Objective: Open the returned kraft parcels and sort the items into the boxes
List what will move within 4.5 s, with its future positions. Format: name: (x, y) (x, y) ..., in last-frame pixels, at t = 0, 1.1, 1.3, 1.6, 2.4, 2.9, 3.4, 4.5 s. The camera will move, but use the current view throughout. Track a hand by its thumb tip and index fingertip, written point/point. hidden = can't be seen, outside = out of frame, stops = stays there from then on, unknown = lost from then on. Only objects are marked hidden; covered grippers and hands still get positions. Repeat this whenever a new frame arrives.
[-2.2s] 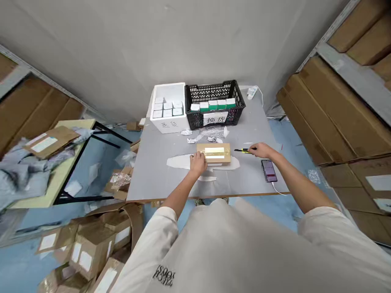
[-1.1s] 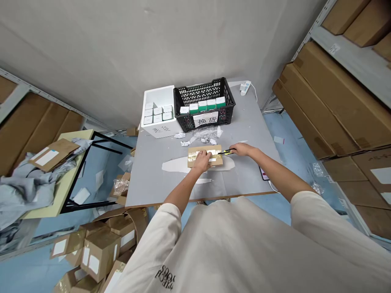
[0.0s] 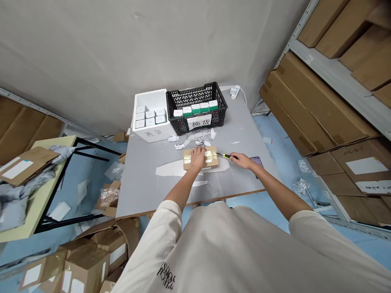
small kraft cardboard parcel: (200, 158) (200, 156) (200, 157) (201, 157) (197, 160) (195, 160) (193, 161) (190, 165)
black and yellow utility knife: (228, 156) (229, 147) (230, 145) (215, 146) (208, 160) (212, 154) (214, 159) (214, 157)
left hand: (205, 156)/(205, 149) (204, 156)/(206, 147) (205, 156)/(206, 147) (205, 165)/(203, 155) (191, 163)/(189, 157) (207, 165)/(198, 154) (192, 176)/(201, 160) (198, 174)/(200, 164)
right hand: (231, 158)/(228, 158) (233, 151)/(230, 146) (234, 149)/(233, 143) (217, 150)/(216, 146) (208, 164)/(208, 162) (212, 157)/(213, 156) (211, 156)/(213, 158) (217, 158)/(216, 158)

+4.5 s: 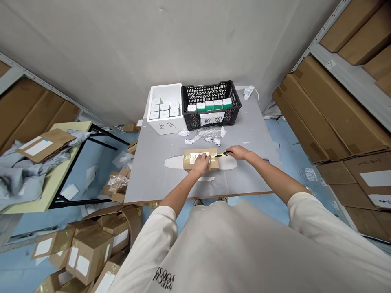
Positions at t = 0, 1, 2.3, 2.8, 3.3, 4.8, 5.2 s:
black and yellow utility knife: (225, 154) (234, 159) (224, 157) (229, 157) (231, 155) (229, 154) (233, 150)
left hand: (207, 169)/(211, 160) (208, 158)/(210, 151) (208, 156)/(209, 150) (208, 156)/(209, 150) (208, 156)/(209, 150) (213, 155)/(215, 150) (215, 155)/(215, 151)
right hand: (228, 155)/(227, 155) (232, 159)/(232, 160) (228, 162)/(225, 157) (230, 160)/(228, 155) (231, 160)/(228, 155) (230, 158)/(227, 154) (234, 155)/(234, 150)

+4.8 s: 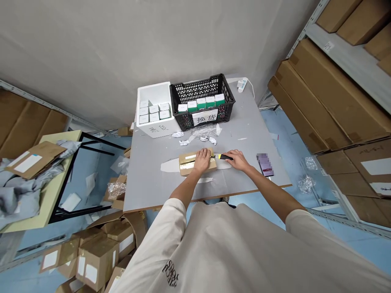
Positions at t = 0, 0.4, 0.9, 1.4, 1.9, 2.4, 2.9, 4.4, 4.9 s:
black and yellow utility knife: (224, 157) (228, 151) (240, 158) (239, 155) (235, 159) stops
left hand: (208, 157)/(210, 151) (210, 157)/(209, 153) (195, 170)/(195, 163) (195, 171)/(195, 164) (193, 172)/(194, 165) (189, 173)/(179, 165) (188, 174)/(182, 165) (189, 180)/(192, 167) (188, 181)/(193, 166)
right hand: (226, 159)/(223, 154) (231, 155)/(230, 148) (239, 163)/(242, 160) (230, 158)/(229, 154) (209, 162)/(205, 152) (209, 160)/(207, 153) (206, 145)/(208, 143) (204, 161)/(204, 152) (215, 157)/(211, 147)

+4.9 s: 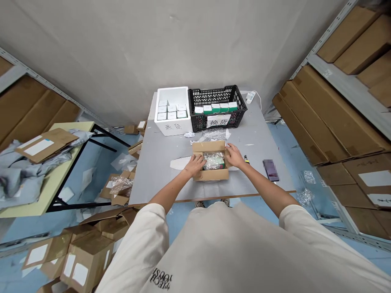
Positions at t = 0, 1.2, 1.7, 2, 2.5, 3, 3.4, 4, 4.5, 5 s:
green and white product box: (215, 164) (215, 164) (215, 164) (215, 164) (215, 164) (210, 163) (208, 165) (207, 166) (205, 163) (207, 148)
left hand: (201, 176)/(207, 162) (202, 166)/(196, 162) (191, 165)/(194, 154) (198, 168)/(197, 152) (198, 174)/(197, 152) stops
right hand: (228, 156)/(224, 147) (224, 156)/(221, 148) (222, 156)/(221, 149) (222, 156)/(220, 150) (204, 163)/(198, 162) (212, 166)/(211, 162) (205, 169)/(203, 159) (208, 170)/(201, 162) (208, 167)/(203, 158) (206, 150)/(210, 139)

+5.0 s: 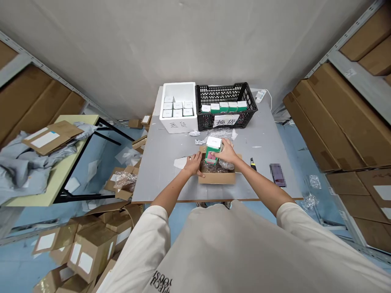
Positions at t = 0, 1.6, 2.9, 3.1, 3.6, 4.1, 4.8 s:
small kraft cardboard parcel: (218, 165) (217, 163) (187, 155) (176, 156) stops
green and white product box: (213, 150) hidden (245, 151) (245, 151) (245, 151) (252, 151) (240, 157)
left hand: (204, 177)/(204, 153) (209, 165)/(206, 155) (181, 170)/(184, 163) (173, 171)/(175, 163) (190, 166)/(192, 158) (230, 163)/(232, 156) (234, 163)/(233, 151)

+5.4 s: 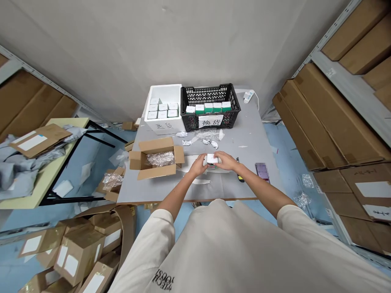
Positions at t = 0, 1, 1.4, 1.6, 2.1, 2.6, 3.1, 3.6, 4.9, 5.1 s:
pink bottle: hidden hidden hidden hidden (211, 153) (213, 147) (212, 144) (214, 144) (212, 143) (211, 143)
left hand: (208, 165)/(208, 154) (209, 164)/(209, 151) (210, 167)/(209, 150) (209, 167)/(208, 150) (209, 165)/(207, 148) (216, 158)/(211, 146) (214, 151)/(208, 142) (213, 150)/(211, 140) (210, 146)/(208, 139) (209, 144)/(210, 140)
right hand: (215, 165)/(214, 159) (212, 160)/(213, 159) (210, 163)/(212, 157) (210, 163)/(211, 156) (212, 152)/(215, 144) (215, 141)/(221, 130) (215, 148)/(213, 140) (218, 145)/(220, 142) (215, 147)/(215, 138) (215, 146)/(215, 139)

